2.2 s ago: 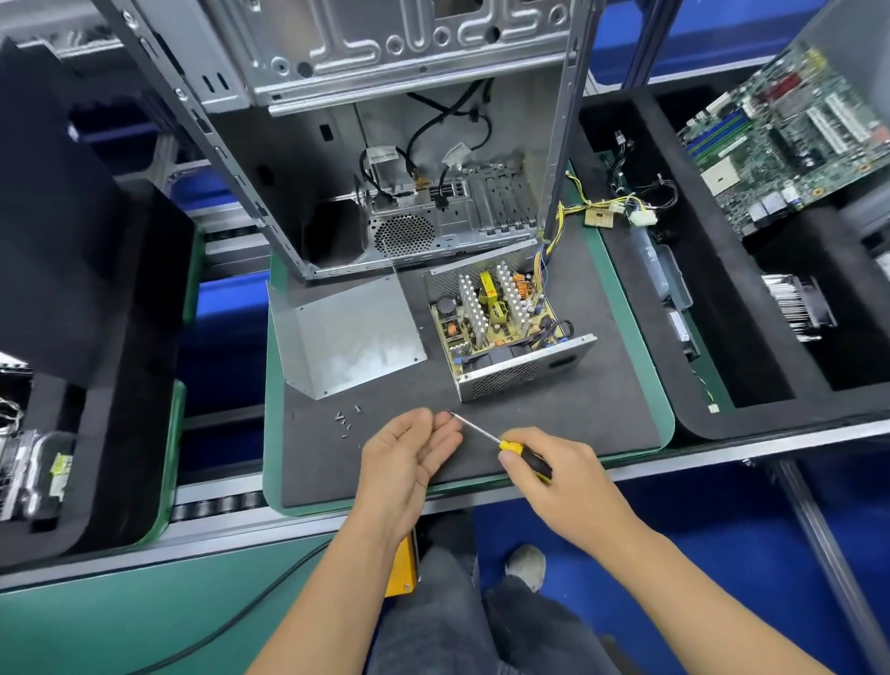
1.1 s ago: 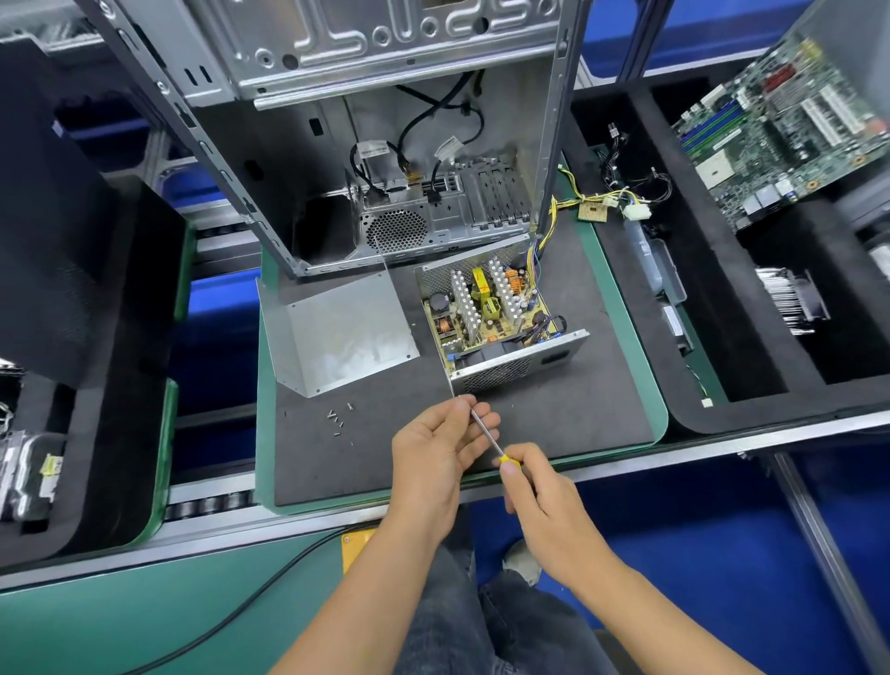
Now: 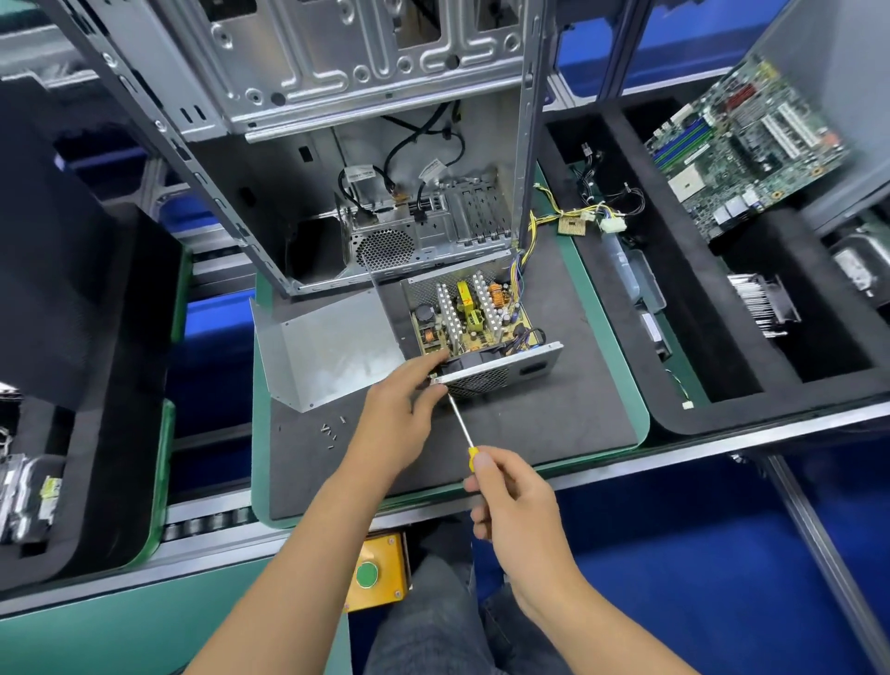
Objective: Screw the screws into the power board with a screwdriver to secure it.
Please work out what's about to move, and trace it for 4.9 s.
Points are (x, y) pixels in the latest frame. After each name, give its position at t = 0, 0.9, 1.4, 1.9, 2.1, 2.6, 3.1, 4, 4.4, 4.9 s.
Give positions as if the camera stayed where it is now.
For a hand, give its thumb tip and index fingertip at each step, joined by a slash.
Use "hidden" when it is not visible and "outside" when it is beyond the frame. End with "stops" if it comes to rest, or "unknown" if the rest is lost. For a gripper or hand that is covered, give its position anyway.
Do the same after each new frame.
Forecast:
yellow and black screwdriver: (473, 451) (474, 448) (487, 446) (492, 443) (511, 445) (490, 456) (492, 456) (489, 460) (477, 466) (481, 464)
left hand: (437, 386)/(445, 348) (435, 390)/(449, 351) (437, 392)/(448, 352) (450, 397)/(458, 357) (450, 396)/(457, 356) (446, 395)/(454, 377) (448, 394)/(456, 375) (449, 396)/(455, 357) stops
right hand: (475, 456)/(464, 455) (475, 453)/(468, 479) (476, 449)/(481, 458) (501, 440)/(472, 461) (506, 448)/(501, 458) (499, 446)/(473, 448) (502, 447)/(474, 450) (477, 462)/(483, 464) (479, 476)/(469, 459) (489, 468)/(471, 477)

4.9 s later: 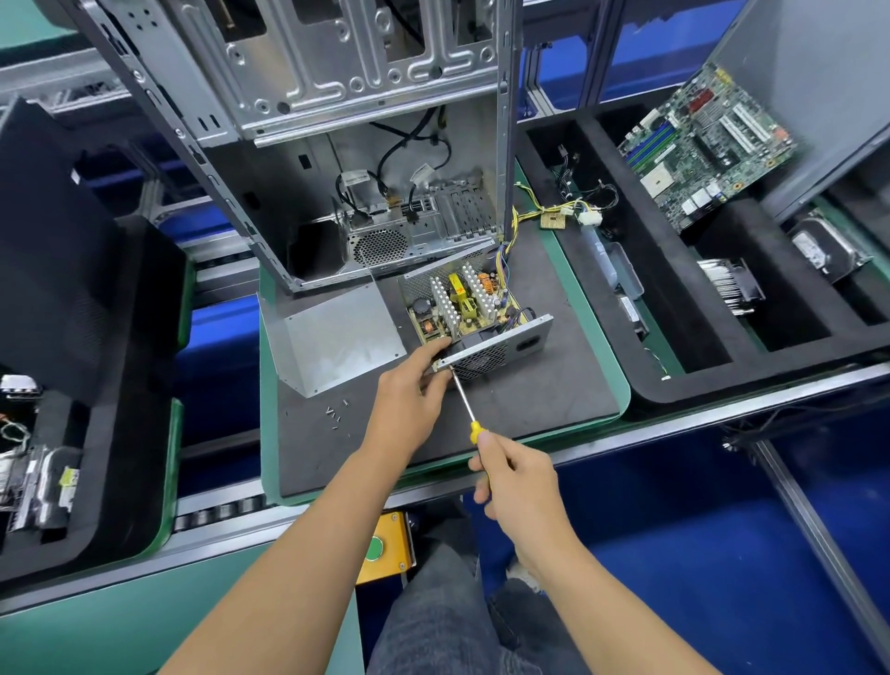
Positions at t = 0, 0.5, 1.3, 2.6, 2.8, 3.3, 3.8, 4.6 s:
yellow and black screwdriver: (476, 429) (479, 420) (488, 419) (465, 414) (452, 408) (457, 407) (348, 386) (462, 378)
left hand: (440, 372)/(444, 339) (444, 371)/(447, 336) (444, 371)/(448, 337) (436, 367)/(445, 332) (426, 359)/(439, 323) (310, 415)/(313, 410) (327, 416)/(331, 410) (425, 396)/(428, 396)
right hand: (483, 432)/(467, 441) (479, 423)/(471, 451) (480, 430)/(483, 428) (472, 410)/(462, 441) (455, 399)/(433, 424) (442, 412)/(477, 428) (347, 401)/(357, 398) (433, 396)/(434, 395)

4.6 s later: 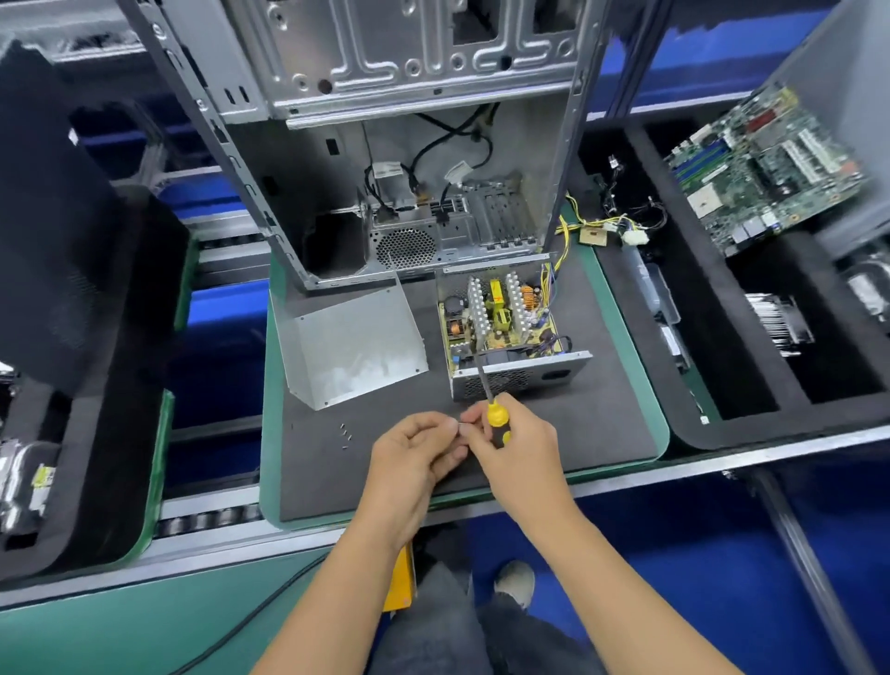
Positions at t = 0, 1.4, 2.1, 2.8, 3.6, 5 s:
yellow and black screwdriver: (495, 409) (536, 444) (534, 450) (552, 460) (552, 450) (552, 445)
small metal screw: (460, 423) (480, 407) (478, 423) (523, 400) (530, 394) (534, 392)
left hand: (450, 423)/(452, 422) (471, 412)/(468, 402) (472, 421)/(473, 406) (527, 409)/(515, 407) (540, 417)/(538, 421) (506, 385)/(469, 372)
right hand: (460, 425)/(464, 426) (536, 440)/(540, 462) (534, 438)/(533, 468) (550, 460)/(546, 473) (555, 448)/(544, 460) (562, 453)/(556, 471)

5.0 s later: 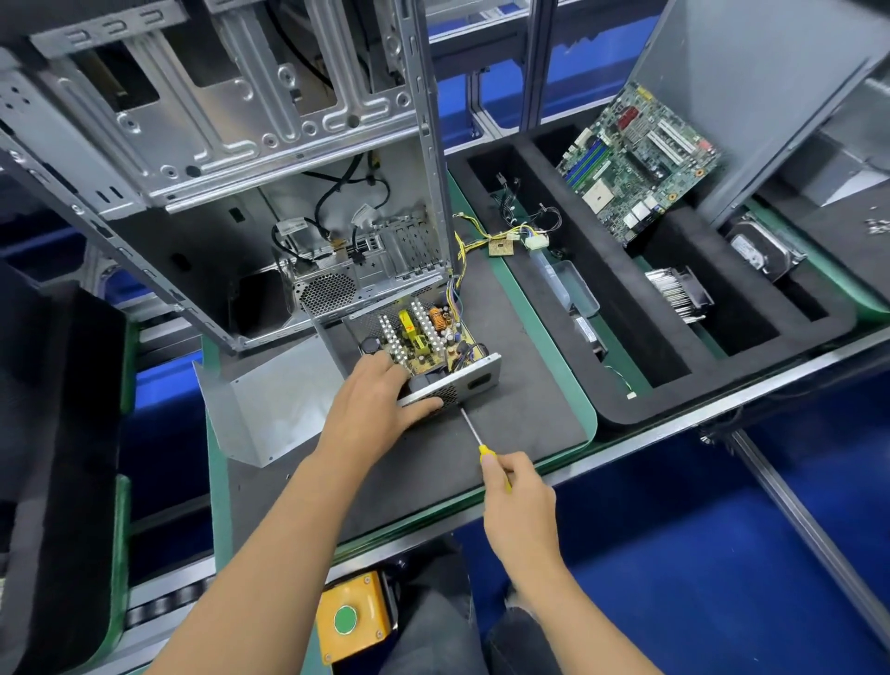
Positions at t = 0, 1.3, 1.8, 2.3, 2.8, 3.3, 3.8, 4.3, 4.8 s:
yellow and black screwdriver: (484, 450) (488, 444) (481, 441) (479, 440) (502, 437) (458, 464) (457, 466) (453, 476) (453, 477)
left hand: (431, 402)/(393, 397) (441, 394)/(400, 396) (437, 393)/(396, 393) (432, 394)/(390, 392) (382, 443)/(404, 411) (389, 437)/(400, 451) (388, 440)/(395, 435) (387, 440)/(404, 439) (393, 443)/(411, 448)
right hand: (493, 456)/(492, 474) (498, 443)/(476, 454) (493, 433)/(463, 447) (486, 421)/(474, 451) (497, 434)/(497, 456) (451, 466)/(450, 472) (447, 468)/(446, 474) (444, 475)/(440, 482) (447, 473)/(441, 486)

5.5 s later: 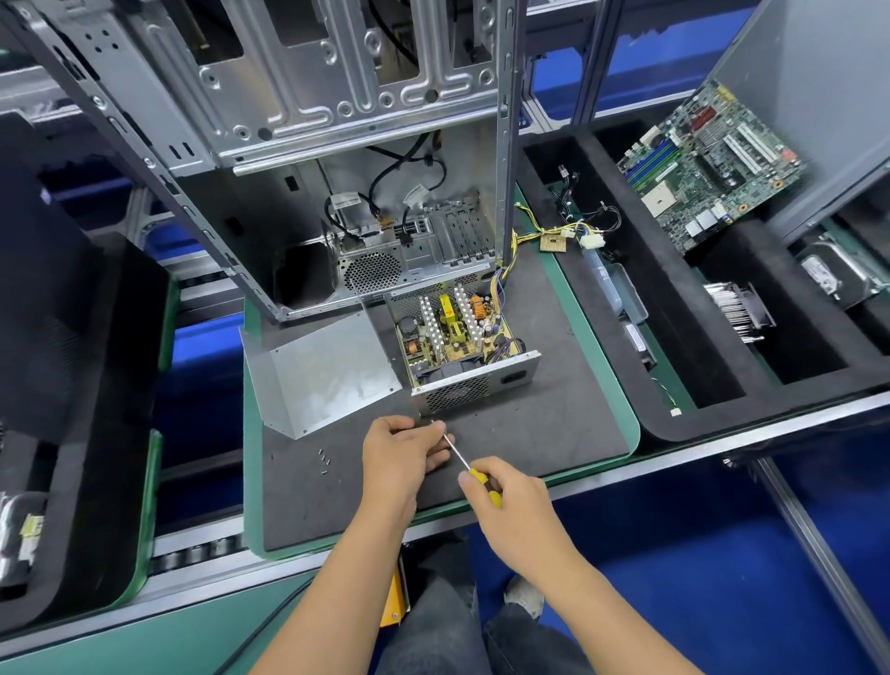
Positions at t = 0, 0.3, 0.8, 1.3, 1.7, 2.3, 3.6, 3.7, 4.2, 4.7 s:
yellow and black screwdriver: (474, 473) (462, 472) (461, 471) (463, 480) (463, 481) (466, 482) (460, 481) (461, 480) (461, 470) (457, 465)
left hand: (438, 423)/(412, 421) (439, 419)/(402, 415) (422, 417)/(418, 416) (408, 421)/(412, 431) (413, 419)/(417, 433) (423, 420)/(432, 449) (436, 424)/(449, 436) (438, 424)/(451, 436) (445, 435)/(451, 441) (444, 432)/(451, 440)
right hand: (465, 472)/(462, 479) (456, 479)/(459, 473) (454, 476)/(458, 470) (459, 487)/(459, 482) (459, 488)/(458, 483) (463, 491)/(461, 484) (460, 484)/(451, 487) (461, 485)/(452, 488) (461, 474)/(451, 466) (456, 469)/(449, 464)

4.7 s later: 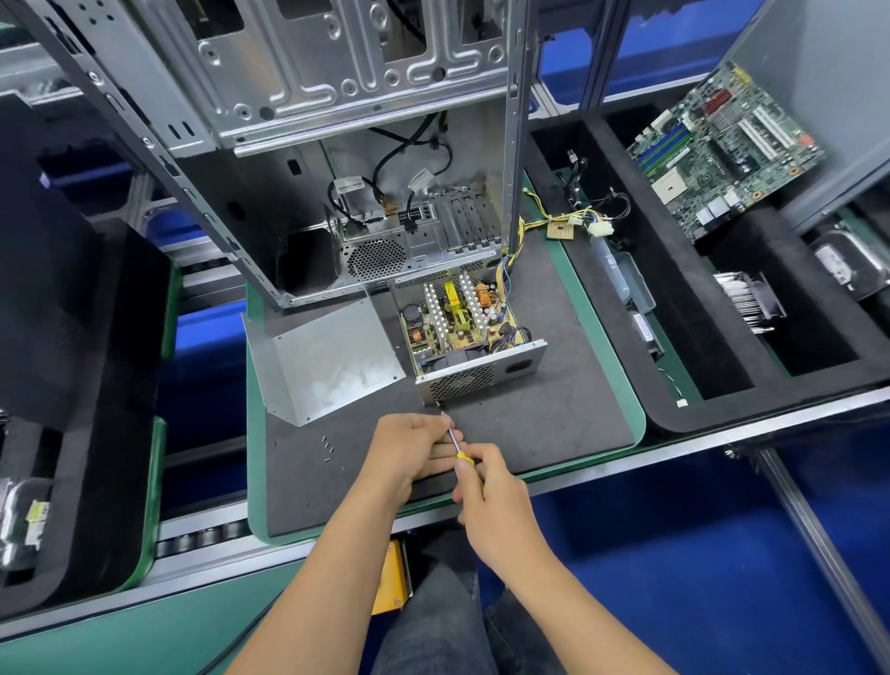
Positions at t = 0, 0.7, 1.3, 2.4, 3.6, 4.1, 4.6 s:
yellow and black screwdriver: (462, 455) (460, 452) (476, 452) (487, 455) (487, 454) (632, 428) (571, 249)
open power supply with circuit board and wires: (464, 331) (464, 331) (465, 327) (469, 328) (471, 331) (463, 344) (466, 368)
left hand: (449, 422)/(456, 429) (445, 393)/(421, 355) (452, 357)/(443, 348) (467, 340)/(455, 339) (467, 348)/(456, 351) (435, 395)/(437, 379) (431, 409)/(437, 389)
right hand: (460, 459)/(454, 453) (461, 457)/(460, 451) (474, 462)/(487, 450) (493, 449)/(471, 462) (482, 454)/(488, 466) (601, 430)/(629, 461) (529, 261)/(551, 257)

